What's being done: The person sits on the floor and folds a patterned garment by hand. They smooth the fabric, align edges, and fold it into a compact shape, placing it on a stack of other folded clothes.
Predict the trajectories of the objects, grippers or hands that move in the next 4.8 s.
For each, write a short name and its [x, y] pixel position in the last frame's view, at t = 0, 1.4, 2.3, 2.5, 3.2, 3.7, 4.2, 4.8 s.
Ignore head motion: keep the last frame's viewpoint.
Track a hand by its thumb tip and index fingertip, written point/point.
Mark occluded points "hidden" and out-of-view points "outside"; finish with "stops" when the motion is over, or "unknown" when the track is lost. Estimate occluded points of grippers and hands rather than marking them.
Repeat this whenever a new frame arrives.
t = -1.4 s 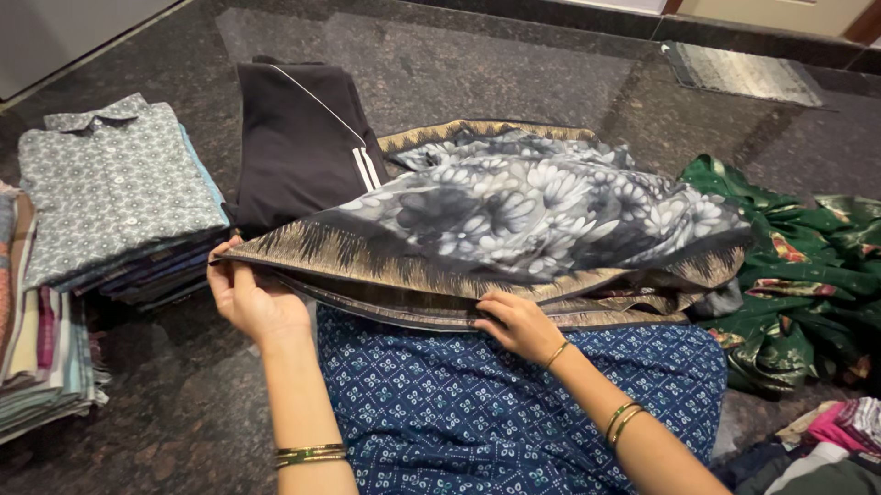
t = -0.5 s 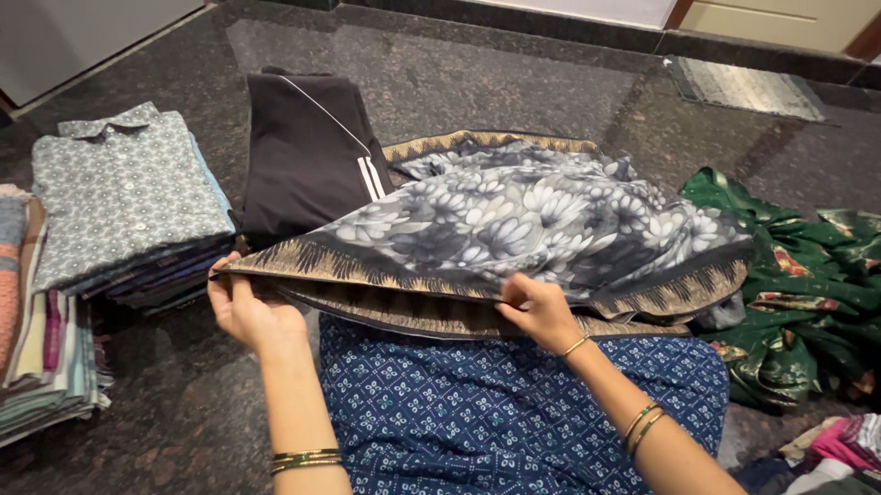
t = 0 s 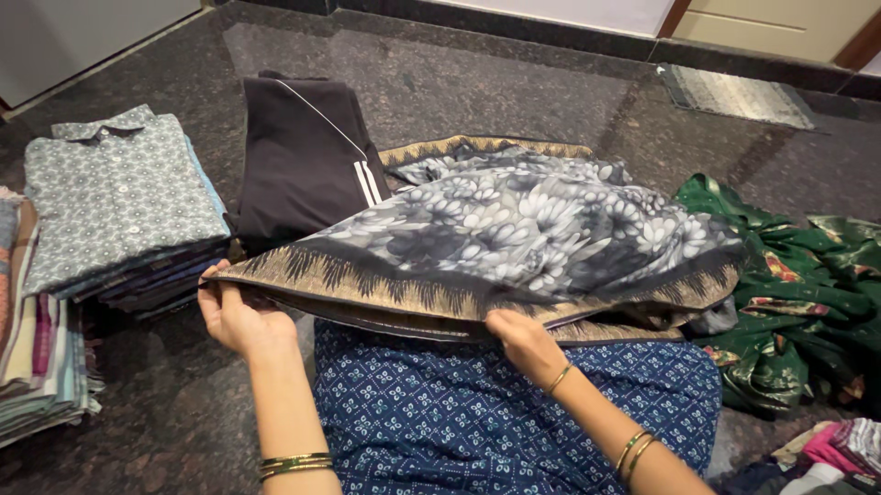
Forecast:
grey floral saree with gold border: [509, 239] [493, 224] [516, 245] [545, 280] [511, 238] [586, 217] [590, 264] [587, 261]
left hand: [223, 271]/[213, 269] [248, 220]/[241, 209] [262, 59]/[274, 77] [514, 251]/[516, 206] [402, 73]/[403, 66] [362, 114]/[359, 98] [424, 152]/[423, 138] [447, 117]/[446, 110]
right hand: [504, 329]/[490, 321] [558, 247]/[557, 230] [560, 228]/[550, 227] [519, 226]/[516, 223] [608, 276]/[609, 270] [845, 208]/[872, 195] [615, 288]/[639, 245] [617, 268]/[635, 248]

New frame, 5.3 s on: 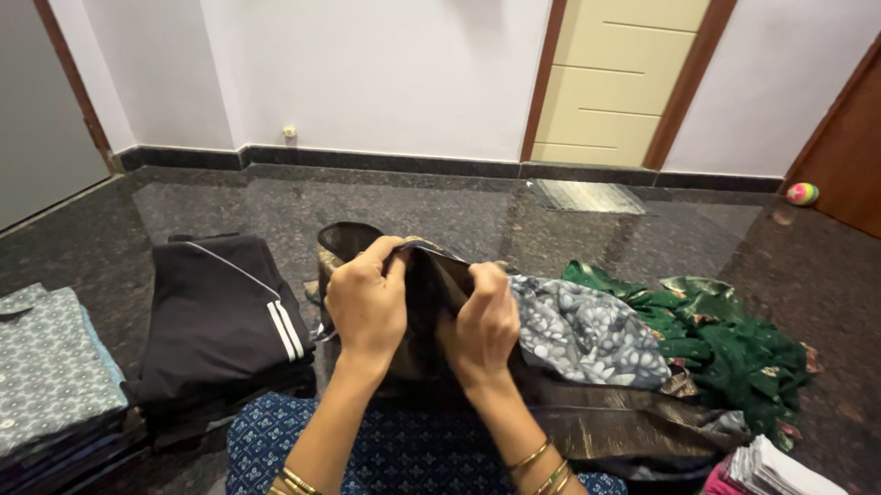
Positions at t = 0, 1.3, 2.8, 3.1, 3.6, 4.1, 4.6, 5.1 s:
grey floral saree with gold border: [530, 351] [455, 344] [427, 341] [423, 347] [410, 344] stops
left hand: [402, 246]/[402, 235] [250, 321]/[249, 314] [207, 357]/[213, 350] [204, 367]/[214, 360] stops
right hand: [467, 295]/[480, 267] [548, 385]/[536, 383] [556, 403]/[547, 404] [448, 396]/[452, 388] [424, 375]/[425, 359] [433, 343]/[432, 338] [424, 359]/[428, 353] [449, 351]/[455, 348]

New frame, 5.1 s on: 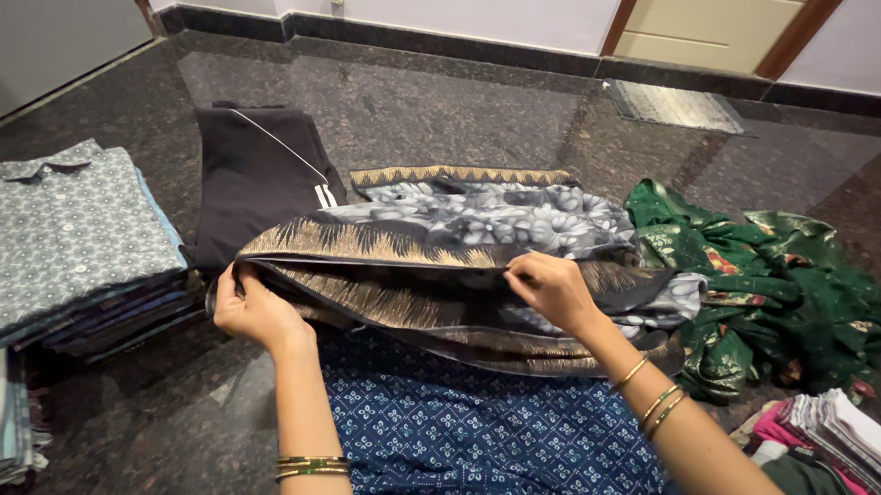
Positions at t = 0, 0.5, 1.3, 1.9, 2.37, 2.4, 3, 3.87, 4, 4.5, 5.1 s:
grey floral saree with gold border: [461, 265] [461, 266] [465, 263] [463, 263] [461, 270] [461, 271] [463, 258] [526, 199] [522, 231] [459, 259] [466, 261]
left hand: [244, 260]/[251, 254] [242, 260]/[246, 252] [240, 263]/[243, 258] [242, 259]/[246, 254] [239, 260]/[245, 256] [238, 259]/[244, 255] [238, 251]/[241, 245] outside [284, 26]/[289, 4] [392, 119]/[387, 78] [362, 92]/[367, 98]
right hand: [508, 276]/[515, 273] [511, 273]/[509, 260] [473, 346]/[479, 335] [512, 288]/[523, 287] [488, 346]/[491, 336] [484, 353]/[488, 342] [516, 319]/[523, 315] [799, 95]/[781, 88] [749, 144]/[734, 154] [527, 194]/[520, 194] [574, 388]/[532, 341]

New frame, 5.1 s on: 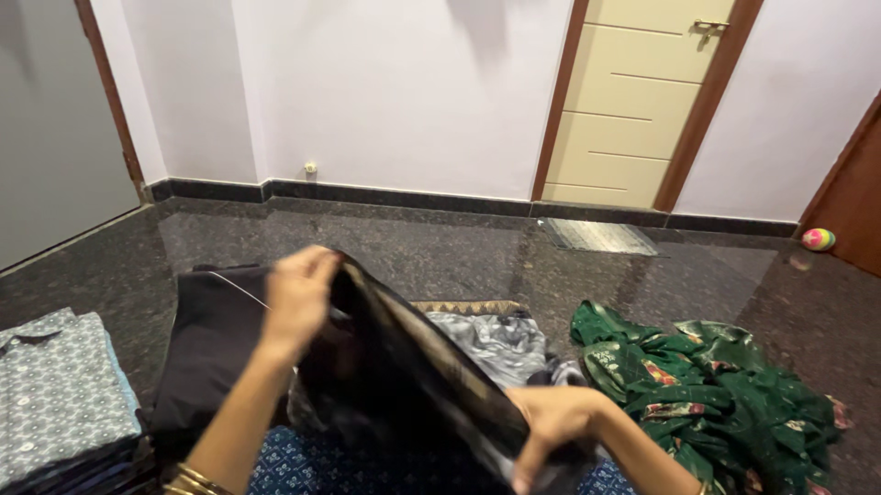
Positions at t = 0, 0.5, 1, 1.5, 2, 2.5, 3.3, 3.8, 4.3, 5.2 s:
grey floral saree with gold border: [420, 378] [450, 310] [447, 373] [453, 374] [475, 367] [475, 384] [457, 376] stops
left hand: [336, 255]/[340, 257] [302, 230]/[302, 223] [330, 359]/[330, 351] [317, 373]/[319, 368] [322, 362]/[326, 357] [380, 343]/[380, 341] [371, 354]/[370, 351] [361, 355]/[361, 354] stops
right hand: [522, 490]/[485, 450] [664, 207]/[682, 202] [628, 472]/[614, 454] [646, 476]/[642, 459] [708, 419]/[709, 409] [601, 460]/[593, 421] [492, 426]/[487, 420] [500, 432]/[500, 423] [511, 430]/[507, 424] [504, 434]/[511, 422]

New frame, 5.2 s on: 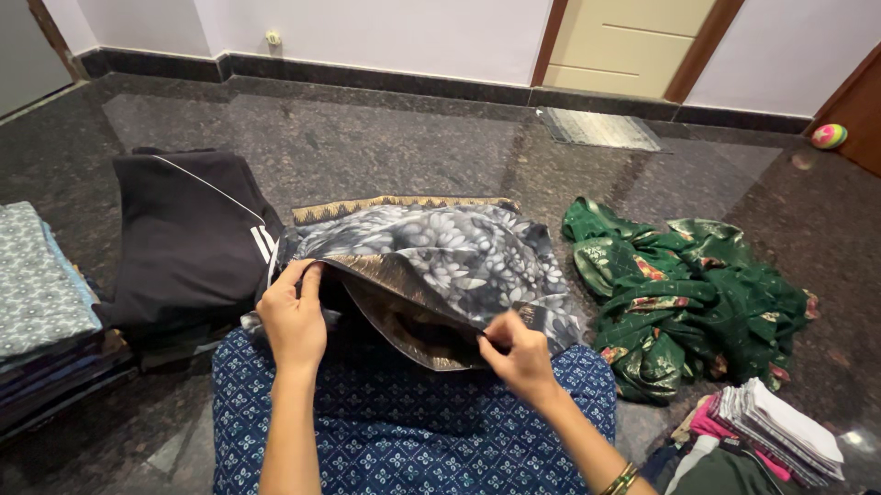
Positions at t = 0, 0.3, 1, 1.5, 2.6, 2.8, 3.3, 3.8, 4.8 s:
left hand: [316, 264]/[316, 262] [307, 263]/[308, 261] [300, 264]/[300, 261] [301, 263]/[299, 259] [316, 222]/[332, 215] [355, 255]/[365, 237] [437, 350]/[445, 332] [455, 352]/[463, 336] [518, 350]/[524, 335]
right hand: [482, 337]/[490, 326] [485, 358]/[473, 349] [501, 333]/[503, 332] [504, 317]/[503, 302] [514, 344]/[515, 324] [606, 259]/[599, 231] [581, 391]/[586, 370] [627, 353]/[610, 347] [599, 363]/[607, 349]

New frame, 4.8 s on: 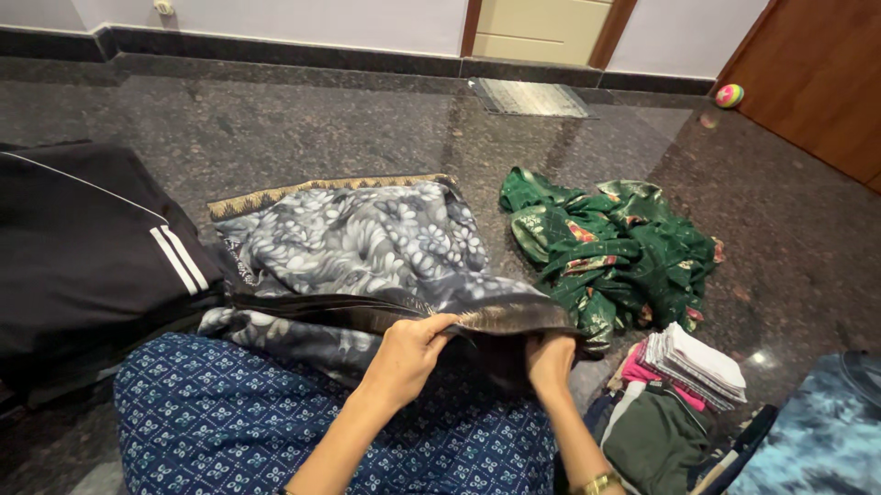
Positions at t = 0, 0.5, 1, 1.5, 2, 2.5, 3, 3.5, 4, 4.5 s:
left hand: [447, 334]/[453, 317] [428, 324]/[439, 303] [416, 332]/[426, 312] [396, 341]/[403, 320] [336, 307]/[341, 287] [301, 285]/[305, 273] [361, 327]/[368, 314] [376, 344]/[384, 328] [369, 330]/[376, 316] [324, 293]/[329, 278]
right hand: [534, 333]/[541, 319] [565, 339]/[571, 331] [594, 335]/[593, 330] [600, 327]/[607, 324] [565, 339]/[560, 328] [546, 334]/[551, 322] [559, 333]/[565, 324] [582, 345]/[583, 336] [581, 338]/[588, 333] [552, 333]/[542, 320]

